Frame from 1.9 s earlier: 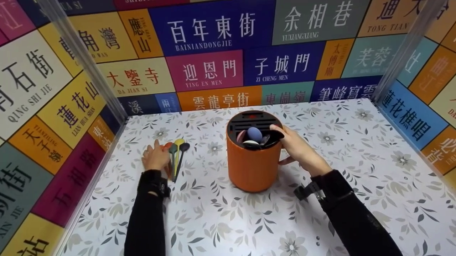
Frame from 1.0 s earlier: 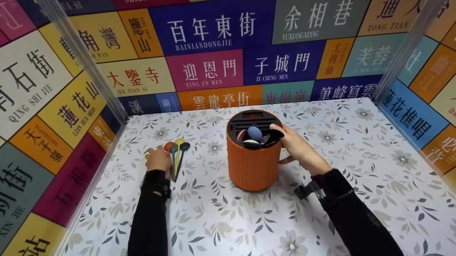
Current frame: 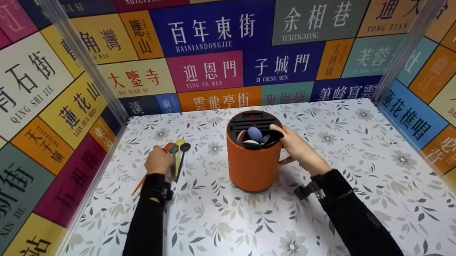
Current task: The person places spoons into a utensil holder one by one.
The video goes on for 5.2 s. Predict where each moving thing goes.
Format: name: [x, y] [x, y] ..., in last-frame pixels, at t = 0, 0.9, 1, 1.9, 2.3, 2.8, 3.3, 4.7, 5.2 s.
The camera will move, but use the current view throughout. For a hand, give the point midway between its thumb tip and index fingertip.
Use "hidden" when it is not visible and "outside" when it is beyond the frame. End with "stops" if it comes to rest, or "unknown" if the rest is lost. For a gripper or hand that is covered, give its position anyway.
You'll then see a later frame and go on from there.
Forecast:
bright orange long-handled spoon: [142, 181] hidden hidden [199, 143] [208, 140] [208, 132] [210, 120] [233, 123] [241, 126]
left hand: [171, 151] [195, 136] [197, 134] [207, 123] [209, 115] [203, 108] [203, 98] [248, 116] [240, 99]

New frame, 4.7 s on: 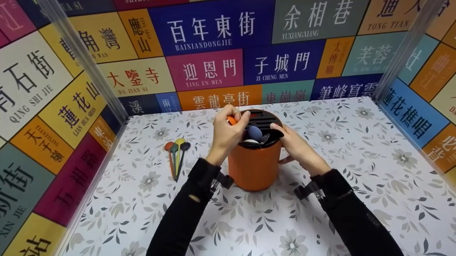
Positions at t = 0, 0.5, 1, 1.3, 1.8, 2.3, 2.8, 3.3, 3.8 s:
dark navy long-handled spoon: [181, 160] [181, 160] [181, 160] [181, 160] hidden hidden hidden [189, 145] [193, 150]
left hand: [248, 115] [240, 98] [231, 102] [223, 106] [208, 116] [194, 119] [198, 129] [196, 141] [196, 149]

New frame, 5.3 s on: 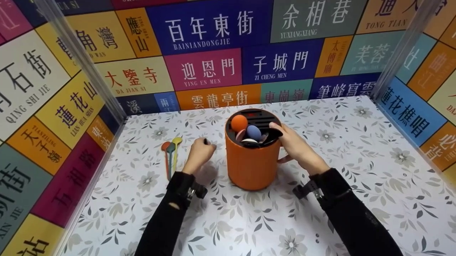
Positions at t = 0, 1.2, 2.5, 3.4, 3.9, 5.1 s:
dark navy long-handled spoon: [206, 143] [211, 152] [214, 134] [219, 122] [225, 124] [244, 135]
left hand: [214, 145] [219, 131] [209, 114] [229, 110] [238, 115] [245, 101]

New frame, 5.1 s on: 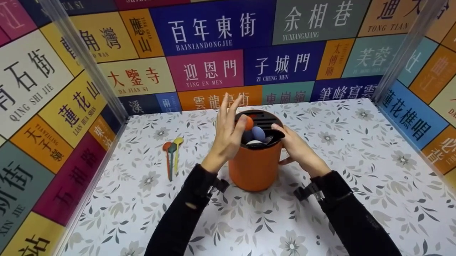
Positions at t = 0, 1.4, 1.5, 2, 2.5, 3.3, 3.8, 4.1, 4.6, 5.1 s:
yellow long-handled spoon: [177, 155] hidden hidden hidden hidden hidden [199, 168] [199, 162] [200, 150] [207, 158]
left hand: [247, 102] [200, 119] [198, 120] [193, 127] [196, 135] [196, 143] [201, 137] [208, 134] [212, 133] [218, 134]

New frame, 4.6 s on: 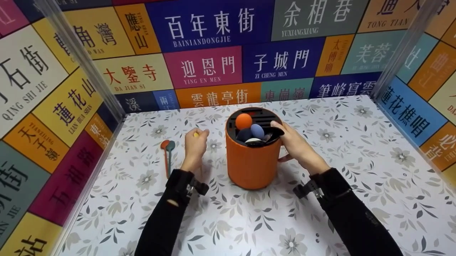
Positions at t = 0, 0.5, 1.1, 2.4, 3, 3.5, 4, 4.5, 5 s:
yellow long-handled spoon: [198, 148] [206, 156] [214, 158] [206, 119] [224, 121] [232, 119] [236, 131] stops
left hand: [211, 131] [216, 132] [221, 131] [197, 94] [228, 97] [247, 106] [236, 97] [229, 109] [218, 120]

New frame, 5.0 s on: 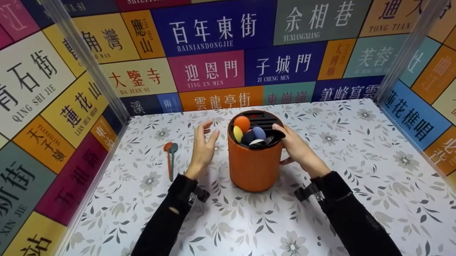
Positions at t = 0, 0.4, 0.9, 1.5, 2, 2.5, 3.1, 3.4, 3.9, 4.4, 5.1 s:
teal green long-handled spoon: [172, 162] [172, 162] hidden hidden hidden hidden hidden hidden hidden hidden [206, 163]
left hand: [220, 123] [207, 127] [196, 131] [189, 141] [188, 147] [190, 144] [192, 143] [197, 144] [197, 143] [206, 140] [215, 133]

